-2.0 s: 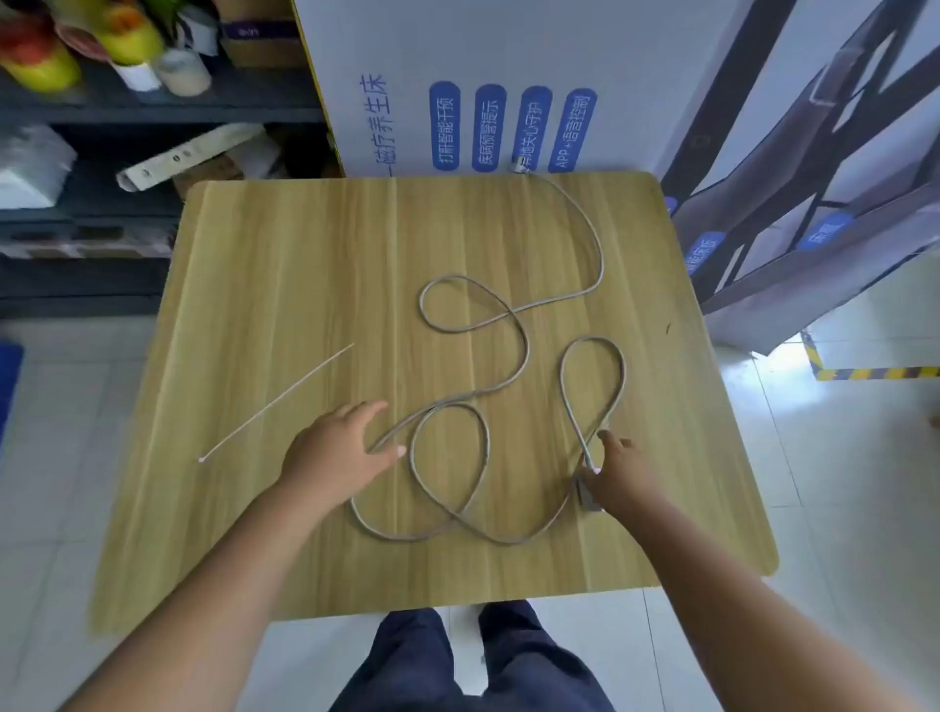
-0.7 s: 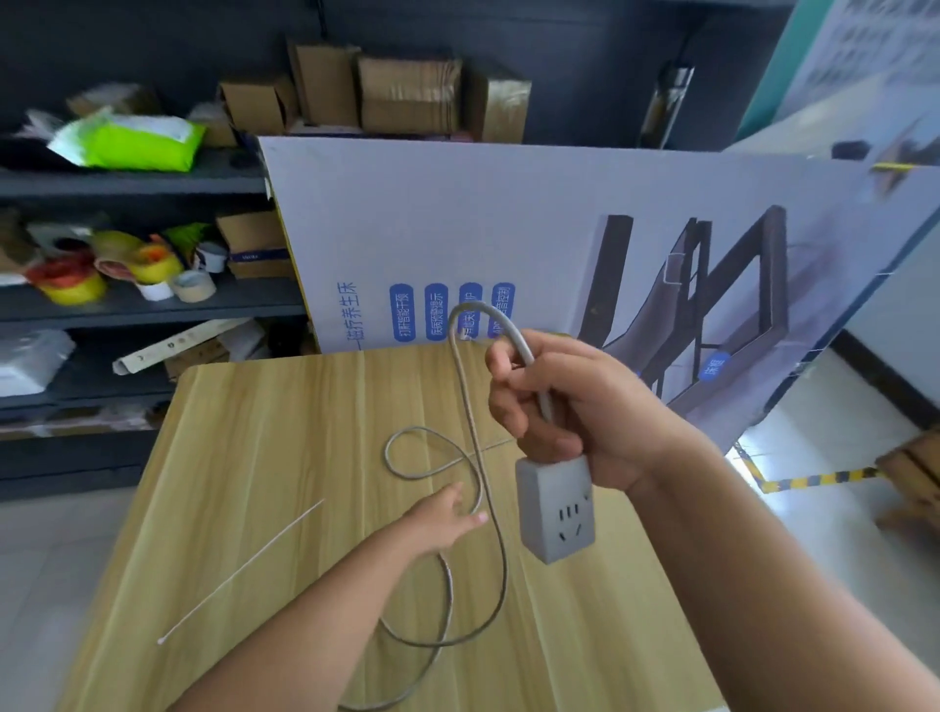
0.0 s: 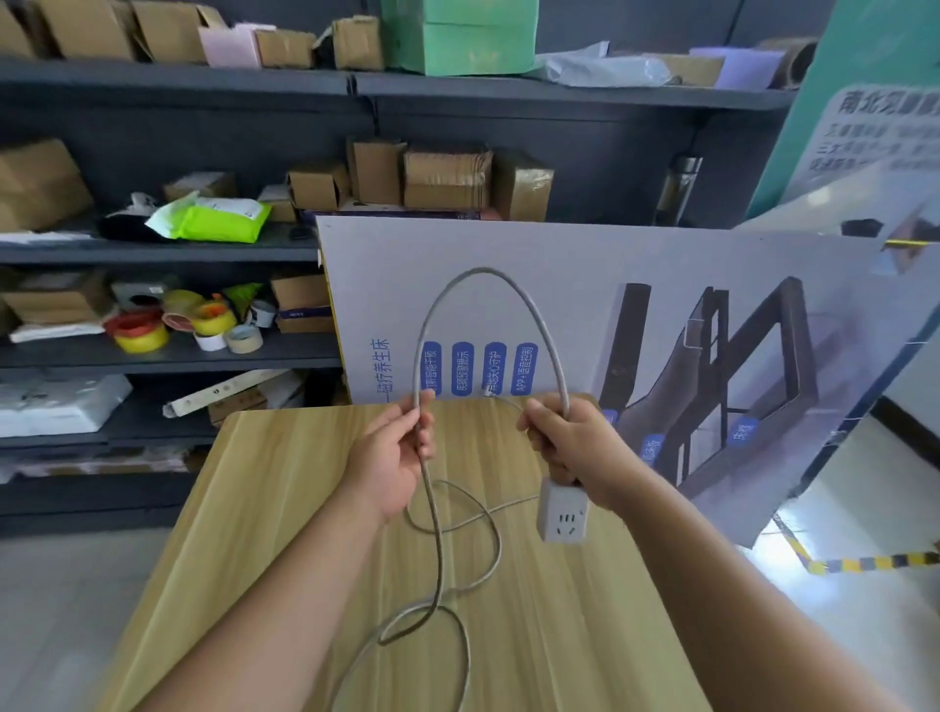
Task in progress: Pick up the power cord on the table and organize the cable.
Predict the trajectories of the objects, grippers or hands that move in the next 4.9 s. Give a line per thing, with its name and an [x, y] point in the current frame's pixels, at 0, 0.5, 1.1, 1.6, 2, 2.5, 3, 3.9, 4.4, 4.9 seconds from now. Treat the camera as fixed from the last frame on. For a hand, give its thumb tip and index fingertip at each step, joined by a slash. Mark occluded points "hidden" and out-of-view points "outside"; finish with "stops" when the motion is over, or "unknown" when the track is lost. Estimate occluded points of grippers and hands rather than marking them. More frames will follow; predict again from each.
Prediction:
gray power cord with socket: [463, 484] [463, 487] [514, 463] [542, 442] [501, 482] [496, 460] [510, 466] [550, 444] [486, 472] [502, 465]
left hand: [418, 420]/[434, 402] [438, 389]/[451, 375] [501, 520]/[508, 506] [458, 544]/[470, 557] [392, 447]/[409, 437] [481, 426]/[497, 396] [471, 480]/[445, 411] [452, 555]/[476, 549] [478, 428]/[476, 410] [462, 438]/[489, 448]
right hand: [527, 403]/[521, 431] [445, 434]/[448, 479] [512, 373]/[525, 413] [552, 334]/[563, 381] [539, 401]/[541, 428] [482, 411]/[454, 428] [484, 404]/[499, 441] [568, 362]/[566, 400] [484, 418]/[473, 445] [477, 421]/[487, 457]

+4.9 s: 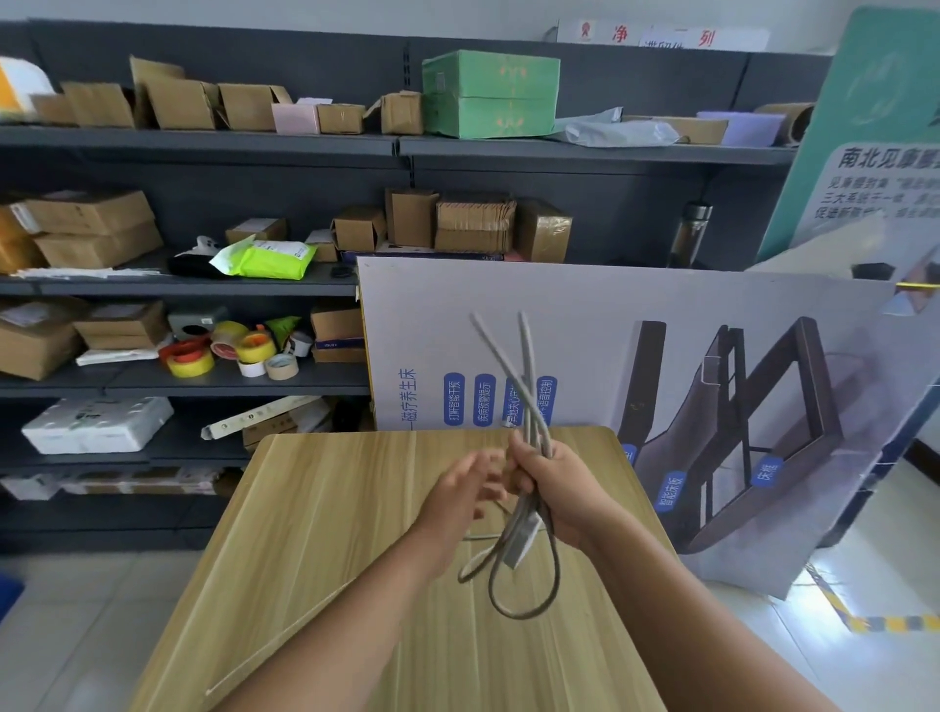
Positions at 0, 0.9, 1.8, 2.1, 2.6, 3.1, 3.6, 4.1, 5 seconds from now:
gray power cord with socket: [526, 473] [557, 487] [531, 478] [555, 464] [535, 491] [540, 472] [559, 480] [567, 480] [559, 472]
left hand: [489, 451]/[513, 462] [503, 465]/[517, 449] [479, 511]/[470, 473] [454, 525]/[465, 523] [509, 433]/[510, 423] [472, 460]/[477, 480] [442, 478]/[454, 484] [474, 435]/[485, 422] [477, 490]/[451, 451]
right hand: [504, 433]/[513, 464] [550, 432]/[530, 442] [506, 452]/[515, 482] [536, 418]/[543, 450] [498, 474]/[505, 482] [515, 449]/[525, 477] [524, 450]/[537, 472] [542, 446]/[546, 453] [527, 431]/[549, 448]

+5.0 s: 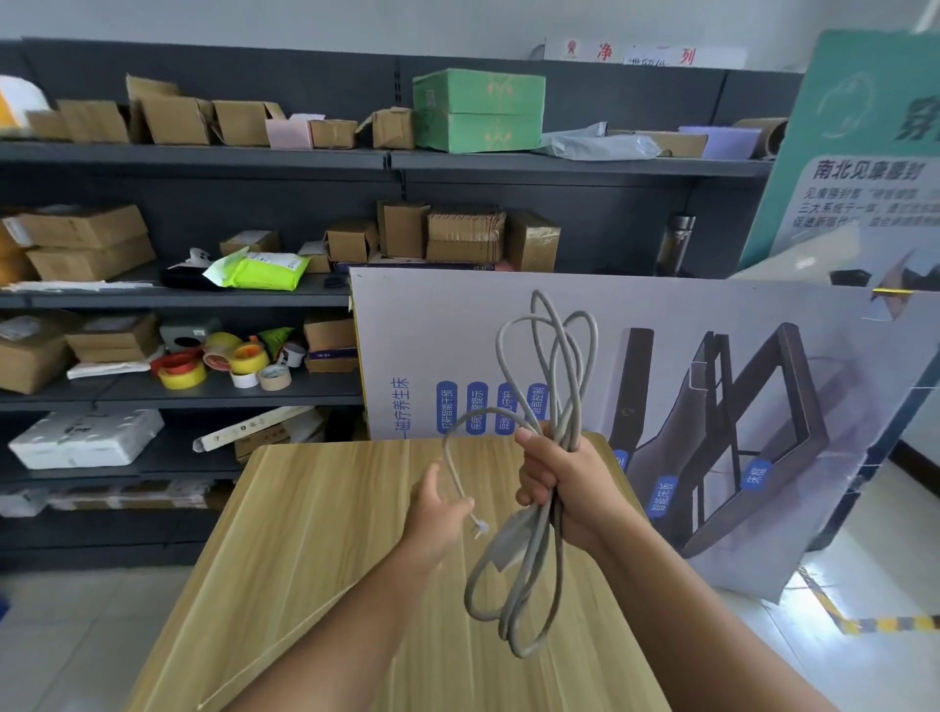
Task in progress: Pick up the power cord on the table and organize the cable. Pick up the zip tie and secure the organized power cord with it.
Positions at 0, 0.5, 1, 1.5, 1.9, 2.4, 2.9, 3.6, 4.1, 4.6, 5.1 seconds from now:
gray power cord with socket: [546, 473] [571, 466] [525, 493] [502, 483] [485, 499] [413, 535] [359, 552] [219, 579] [156, 642] [241, 597] [398, 518]
white zip tie: [276, 646] [276, 646] [276, 646] [276, 646] [276, 646] [276, 646] [276, 646] [276, 646] [194, 565] [275, 505] [475, 498]
left hand: [469, 494]/[443, 457] [458, 452]/[459, 434] [511, 415]/[492, 412] [470, 438]/[439, 424] [325, 499]/[321, 501] [414, 521]/[409, 547] [390, 568]/[389, 567] [247, 568]/[240, 574] [190, 619]/[173, 643] [273, 573]/[262, 587] [430, 506]/[428, 507]
right hand: [515, 434]/[536, 449] [542, 437]/[547, 443] [487, 482]/[490, 486] [480, 468]/[474, 495] [458, 476]/[471, 499] [393, 530]/[389, 541] [345, 512]/[367, 548] [334, 608]/[329, 612] [256, 655]/[255, 657] [336, 558]/[338, 563] [462, 514]/[459, 521]

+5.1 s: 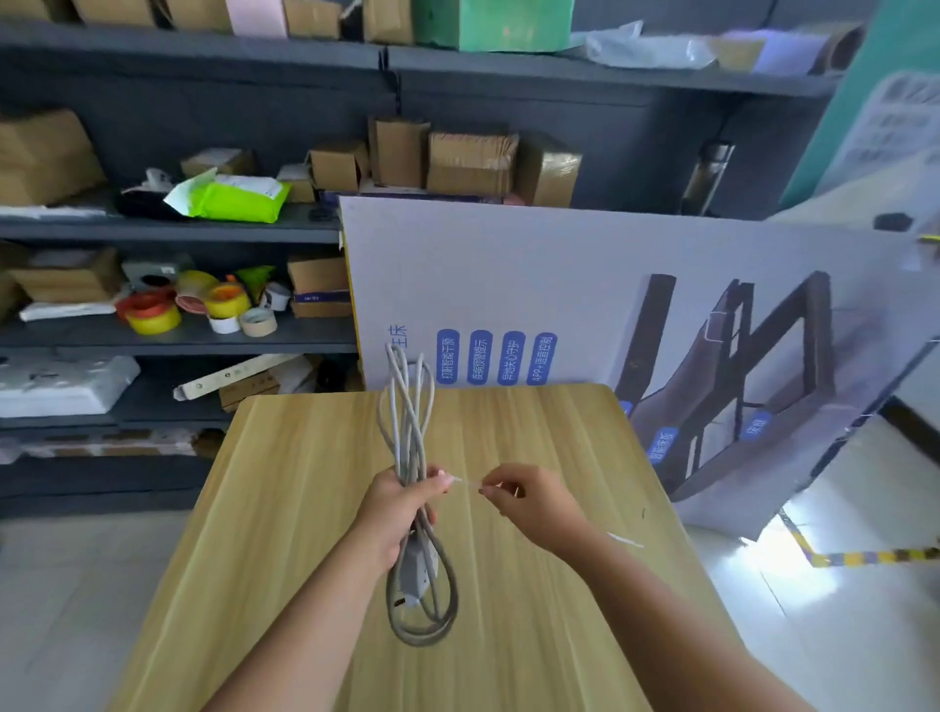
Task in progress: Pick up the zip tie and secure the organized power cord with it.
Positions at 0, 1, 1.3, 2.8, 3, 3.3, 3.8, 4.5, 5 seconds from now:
gray power cord with socket: [413, 492] [519, 466] [509, 456] hidden hidden hidden [466, 453] [454, 439] [459, 447]
white zip tie: [543, 509] [609, 464] [582, 454] [566, 483] [602, 496] [614, 511] [585, 446] [585, 409] [578, 441]
left hand: [448, 479]/[446, 478] [572, 467]/[557, 460] [561, 464]/[552, 445] unknown
right hand: [485, 487]/[480, 495] [536, 444]/[531, 447] [519, 438]/[509, 431] [446, 459]/[435, 461] [475, 454]/[469, 443] [501, 454]/[492, 451] [508, 439]/[506, 436] [613, 376]/[559, 384] [595, 416]/[578, 395]

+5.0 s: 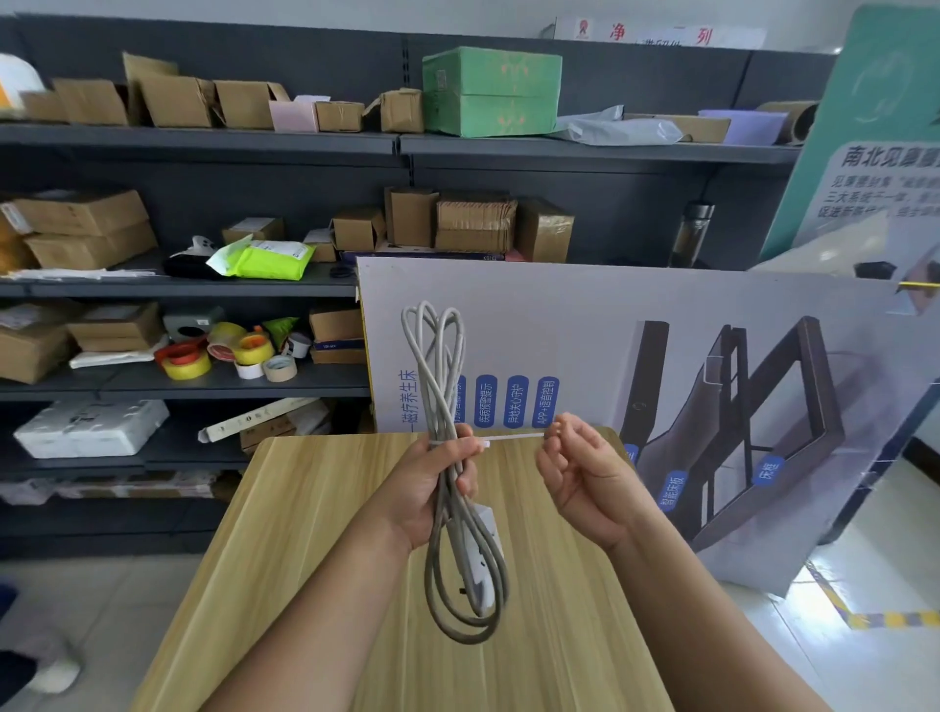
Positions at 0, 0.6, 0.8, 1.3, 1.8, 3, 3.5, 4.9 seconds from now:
gray power cord with socket: [448, 470] [462, 462] [464, 475] [467, 481] [465, 482] [441, 461] [437, 457] [462, 461]
white zip tie: [507, 437] [497, 439] [501, 452] [502, 461] [500, 464] [473, 446] [474, 440] [519, 448]
left hand: [485, 445]/[474, 440] [498, 441]/[490, 430] [503, 456]/[494, 442] [511, 468]/[498, 454] [507, 467]/[492, 455] [487, 447]/[468, 440] [478, 439]/[455, 428] [511, 449]/[492, 408]
right hand: [559, 439]/[550, 423] [510, 445]/[510, 444] [515, 455]/[517, 453] [513, 460]/[512, 463] [519, 460]/[506, 430] [482, 479]/[497, 447] [501, 455]/[505, 462] [502, 450]/[511, 439]

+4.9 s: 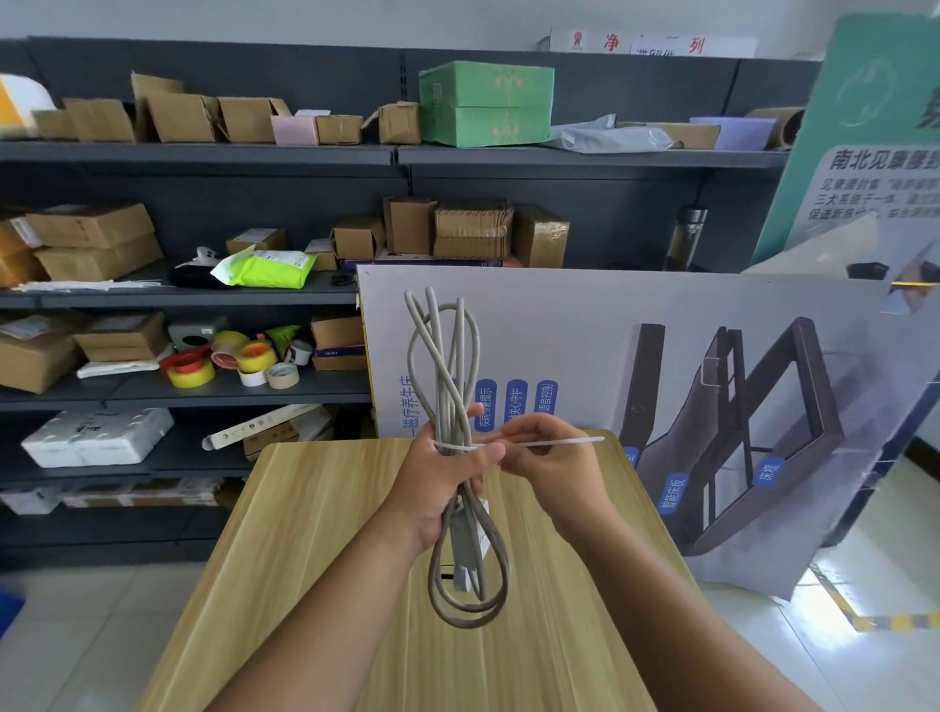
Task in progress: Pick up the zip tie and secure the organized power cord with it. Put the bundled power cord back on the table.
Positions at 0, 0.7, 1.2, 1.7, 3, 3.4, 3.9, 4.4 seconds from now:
gray power cord with socket: [457, 458] [454, 457] [447, 460] [444, 464] [437, 460] [440, 462] [427, 479] [424, 487]
white zip tie: [511, 445] [512, 441] [506, 444] [513, 448] [531, 428] [528, 422] [446, 437] [465, 460]
left hand: [503, 445]/[485, 406] [493, 451]/[484, 427] [482, 440]/[465, 427] [480, 446]/[459, 437] [467, 437]/[460, 423] [456, 412]/[450, 417] [415, 444]/[415, 417] [420, 478]/[412, 422]
right hand: [495, 447]/[504, 436] [499, 440]/[513, 434] [488, 445]/[505, 439] [506, 448]/[517, 440] [570, 411]/[565, 411] [512, 464]/[502, 445] [511, 501]/[490, 479] [560, 501]/[540, 515]

